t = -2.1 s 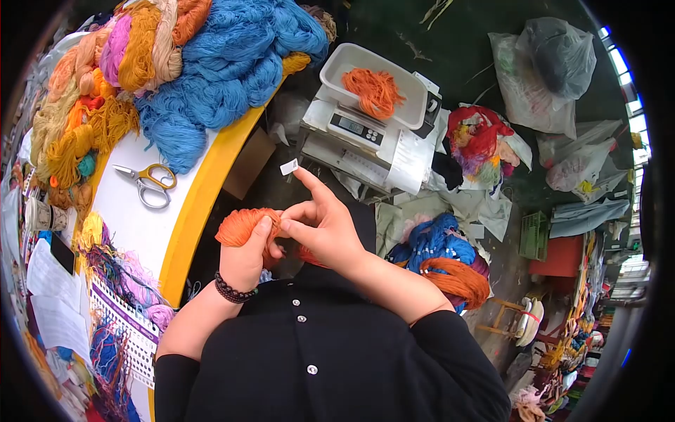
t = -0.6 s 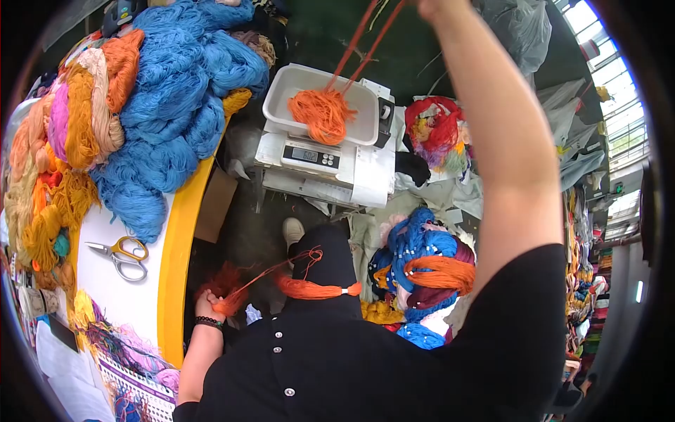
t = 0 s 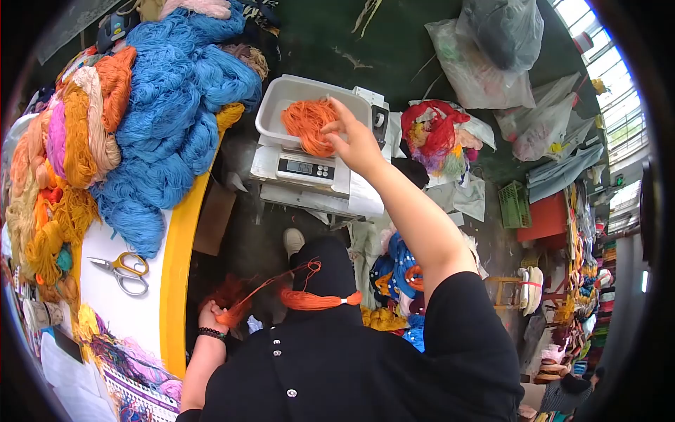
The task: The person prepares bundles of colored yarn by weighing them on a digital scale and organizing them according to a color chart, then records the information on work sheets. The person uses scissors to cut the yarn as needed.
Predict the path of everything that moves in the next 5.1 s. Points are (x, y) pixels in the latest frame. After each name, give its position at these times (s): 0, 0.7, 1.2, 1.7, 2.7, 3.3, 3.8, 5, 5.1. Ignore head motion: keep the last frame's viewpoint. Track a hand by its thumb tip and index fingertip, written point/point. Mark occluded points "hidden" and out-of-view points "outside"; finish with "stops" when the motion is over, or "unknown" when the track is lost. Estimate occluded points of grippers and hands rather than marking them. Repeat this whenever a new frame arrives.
orange yarn skein: (309, 123) (309, 123) (308, 122) (465, 240) (242, 337) (252, 338) (254, 376) (223, 367) (221, 366)
large orange yarn hank: (228, 305) (229, 305) (229, 306) (213, 312) (200, 363) (206, 386) (223, 378) (208, 381) (208, 381)
small white number label: hidden (321, 115) (314, 116) (284, 164) (206, 324) (239, 299) (220, 367) (260, 379) (259, 379)
left hand: (212, 301)/(211, 302) (212, 301)/(213, 301) (212, 300)/(213, 302) (192, 299)/(203, 293) (221, 364)/(219, 340) (175, 377)/(186, 359) (246, 376)/(265, 379) (248, 384)/(250, 382) (248, 384)/(249, 382)
right hand: (332, 138)/(332, 99) (328, 165)/(326, 122) (322, 151)/(318, 116) unknown

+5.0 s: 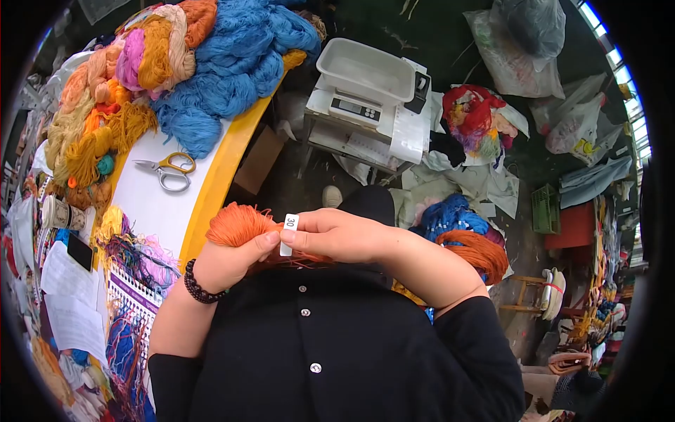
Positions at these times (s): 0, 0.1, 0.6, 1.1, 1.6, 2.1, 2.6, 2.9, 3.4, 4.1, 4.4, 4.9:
orange yarn skein: (251, 229) (249, 229) (246, 220) (259, 241) (236, 238) (268, 240) (249, 234) (266, 217) (281, 201) (298, 178) (297, 184) (296, 186)
large orange yarn hank: (232, 225) (232, 224) (231, 216) (243, 227) (220, 244) (253, 229) (235, 244) (252, 215) (280, 215) (287, 178) (285, 183) (289, 194)
small white number label: (289, 232) (288, 234) (285, 225) (289, 256) (281, 231) (285, 240) (294, 223) (295, 215) (295, 201) (303, 182) (301, 186) (298, 188)
left hand: (274, 234)/(276, 240) (274, 234)/(276, 239) (273, 225)/(271, 238) (274, 229)/(276, 255) (270, 233)/(275, 234) (275, 229)/(286, 244) (286, 235)/(288, 228) (285, 220)/(291, 225) (287, 207)/(287, 208) (295, 183)/(295, 190) (294, 187)/(294, 193) (290, 191)/(291, 193)
right hand: (284, 233)/(286, 246) (282, 236)/(289, 252) (277, 228)/(285, 249) (301, 251)/(309, 245) (285, 239)/(281, 215) (301, 237)/(291, 230) (298, 228)/(294, 222) (302, 215)/(300, 209) (382, 126)/(382, 129) (420, 101)/(423, 105) (421, 97)/(422, 99) (417, 107)/(420, 109)

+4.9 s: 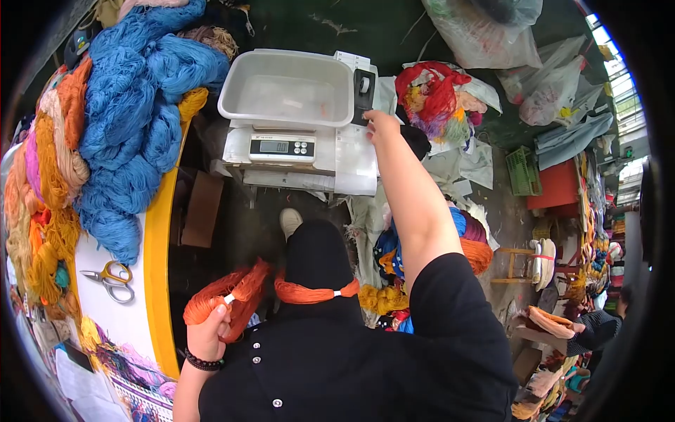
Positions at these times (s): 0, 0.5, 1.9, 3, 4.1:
orange yarn skein: (226, 298) (203, 307) (314, 352) (320, 309) (317, 309)
large orange yarn hank: (221, 310) (199, 321) (169, 368) (128, 331) (200, 375)
small white number label: (229, 299) (223, 285) (314, 294) hidden (344, 287)
left hand: (221, 307)/(223, 307) (202, 312)/(207, 311) (172, 386)/(171, 349) unknown
right hand: (363, 117)/(367, 118) (243, 300)/(233, 293) (478, 266)/(470, 259) (328, 319)/(326, 313) (211, 380)/(200, 371)

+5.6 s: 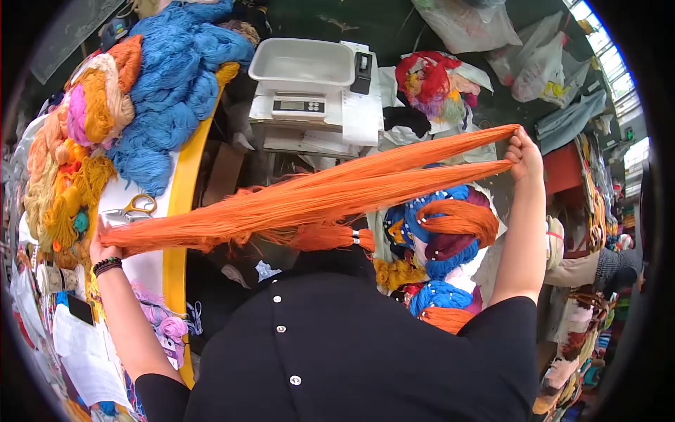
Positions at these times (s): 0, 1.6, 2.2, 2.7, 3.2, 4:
large orange yarn hank: (237, 219) hidden (220, 219) (218, 208) (220, 216) (223, 218)
orange yarn skein: (422, 164) hidden (293, 66) stops

